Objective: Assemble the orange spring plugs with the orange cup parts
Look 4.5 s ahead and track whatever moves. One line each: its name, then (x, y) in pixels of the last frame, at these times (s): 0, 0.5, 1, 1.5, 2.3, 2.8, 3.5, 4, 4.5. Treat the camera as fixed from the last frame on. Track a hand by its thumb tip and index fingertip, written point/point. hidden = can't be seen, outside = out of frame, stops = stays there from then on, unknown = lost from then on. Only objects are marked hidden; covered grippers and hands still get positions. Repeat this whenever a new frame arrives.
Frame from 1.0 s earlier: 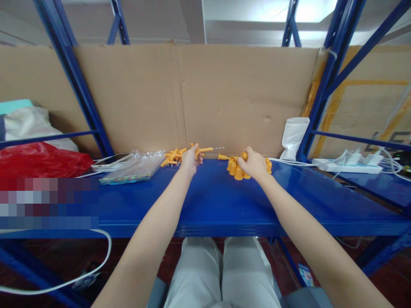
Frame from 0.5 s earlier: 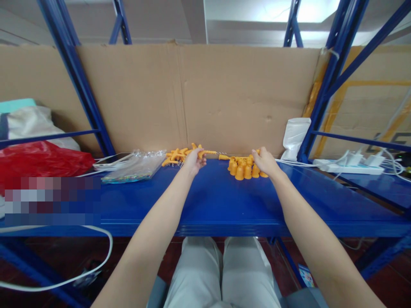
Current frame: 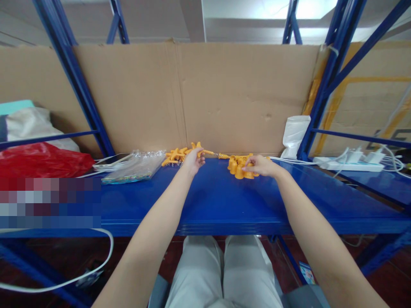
orange T-handle corkscrew: (204, 151) (204, 151) (206, 150) (207, 151) (227, 162) (239, 152) (203, 139) (189, 145) (188, 148)
left hand: (203, 149)/(203, 147) (206, 150)/(203, 147) (208, 148)/(204, 149) (207, 150)/(206, 149) (233, 162)/(230, 155) (230, 165)/(230, 164) (199, 149)/(201, 151) (186, 152)/(184, 153) (191, 154)/(187, 152)
right hand: (241, 168)/(246, 169) (242, 176)/(243, 173) (244, 174)/(243, 173) (241, 177)/(241, 174) (231, 159)/(226, 156) (241, 149)/(240, 145) (239, 156)/(235, 149) (237, 159)/(232, 155) (241, 155)/(236, 154)

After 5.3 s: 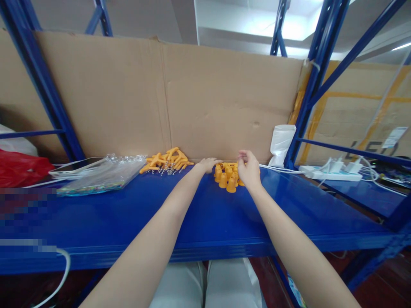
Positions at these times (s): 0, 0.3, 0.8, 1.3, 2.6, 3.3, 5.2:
orange corkscrew with sleeve: hidden hidden hidden hidden (208, 163) (210, 166) (193, 165)
left hand: (213, 170)/(223, 162) (221, 170)/(227, 161) (220, 169)/(227, 165) (219, 169)/(225, 163) (223, 171)/(229, 166) (205, 172)/(209, 168) (241, 184)/(230, 165)
right hand: (240, 157)/(236, 152) (238, 157)/(234, 152) (239, 157)/(235, 153) (255, 154)/(254, 147) (257, 155)/(258, 150) (257, 156)/(257, 150) unknown

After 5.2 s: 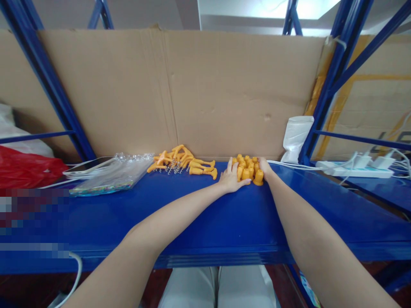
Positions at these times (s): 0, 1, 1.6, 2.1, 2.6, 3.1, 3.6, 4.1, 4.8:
orange T-handle corkscrew: (208, 169) (208, 169) (206, 167) (205, 165) (199, 138) (207, 142) (212, 153) (213, 157) (207, 155)
orange cup sleeve: hidden hidden hidden hidden (204, 154) (228, 148) (231, 157) (233, 155) (226, 159)
bunch of orange cup sleeves: (247, 168) (245, 167) (242, 171) (238, 176) stops
left hand: (251, 181)/(239, 162) (246, 175)/(233, 161) (221, 174)/(221, 157) (205, 172)/(211, 171) (198, 140)/(199, 140) (205, 144)/(203, 148) (215, 147)/(212, 151) (212, 151)/(209, 155) (205, 151)/(204, 154)

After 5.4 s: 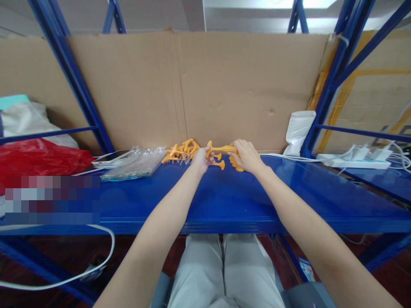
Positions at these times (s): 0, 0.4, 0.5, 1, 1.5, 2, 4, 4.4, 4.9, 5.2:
orange T-handle corkscrew: (213, 149) (219, 145) (221, 147) (220, 152) (214, 150) (205, 150) stops
orange cup sleeve: (230, 149) (239, 150) (239, 151) (239, 150) (232, 153) (242, 145) (259, 166) stops
left hand: (210, 146)/(212, 146) (222, 143)/(218, 145) (224, 144)/(220, 146) (220, 148)/(219, 150) (212, 143)/(212, 146) (201, 143)/(202, 146) stops
right hand: (227, 152)/(229, 150) (238, 138)/(241, 152) (239, 139)/(243, 151) (240, 142)/(240, 149) (229, 154)/(228, 153) (240, 148)/(238, 141) (260, 154)/(265, 155) (261, 168)/(260, 170) unknown

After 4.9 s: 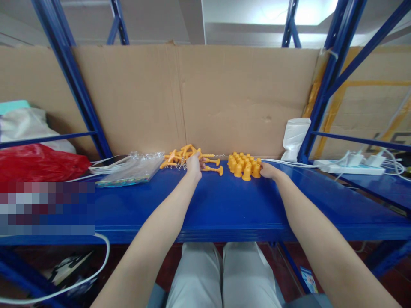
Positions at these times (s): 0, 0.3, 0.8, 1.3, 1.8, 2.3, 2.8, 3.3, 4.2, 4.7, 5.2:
orange T-handle corkscrew: (204, 156) (203, 155) (202, 156) (199, 155) (219, 160) (236, 151) (223, 148) (181, 160) (180, 157) hidden hidden
left hand: (199, 152)/(199, 153) (199, 151)/(199, 153) (197, 150)/(197, 153) (202, 151)/(200, 153) (221, 151)/(217, 158) (232, 163)/(229, 167) (219, 163)/(219, 166) (189, 161)/(192, 160) (179, 162)/(183, 156) (183, 164)/(182, 163) (191, 165)/(187, 165)

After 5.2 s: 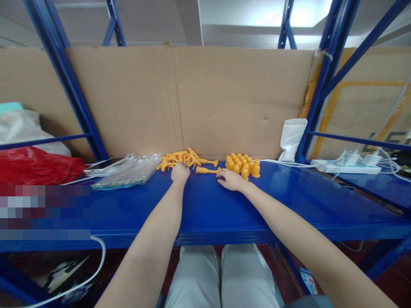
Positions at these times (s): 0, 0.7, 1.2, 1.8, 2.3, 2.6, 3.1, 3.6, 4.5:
orange T-handle corkscrew: (216, 172) (216, 172) (216, 172) (205, 161) (209, 161) (207, 163) (208, 163) (217, 160) (218, 159)
orange cup sleeve: (201, 170) (201, 170) (204, 170) (213, 172) (226, 165) (226, 166) (227, 164) (234, 159) (234, 160)
left hand: (189, 166)/(185, 166) (181, 159)/(179, 161) (204, 172)/(208, 170) (214, 165)/(212, 162) (212, 162)/(212, 162) (207, 156)/(209, 163) (208, 157)/(209, 161) (221, 156)/(216, 157) (220, 154)/(217, 160)
right hand: (219, 180)/(215, 179) (219, 180)/(215, 178) (220, 178)/(217, 179) (218, 176)/(215, 175) (224, 168)/(222, 165) (225, 170)/(221, 167) (225, 169)/(223, 165) (236, 147)/(238, 159) (237, 152)/(238, 161)

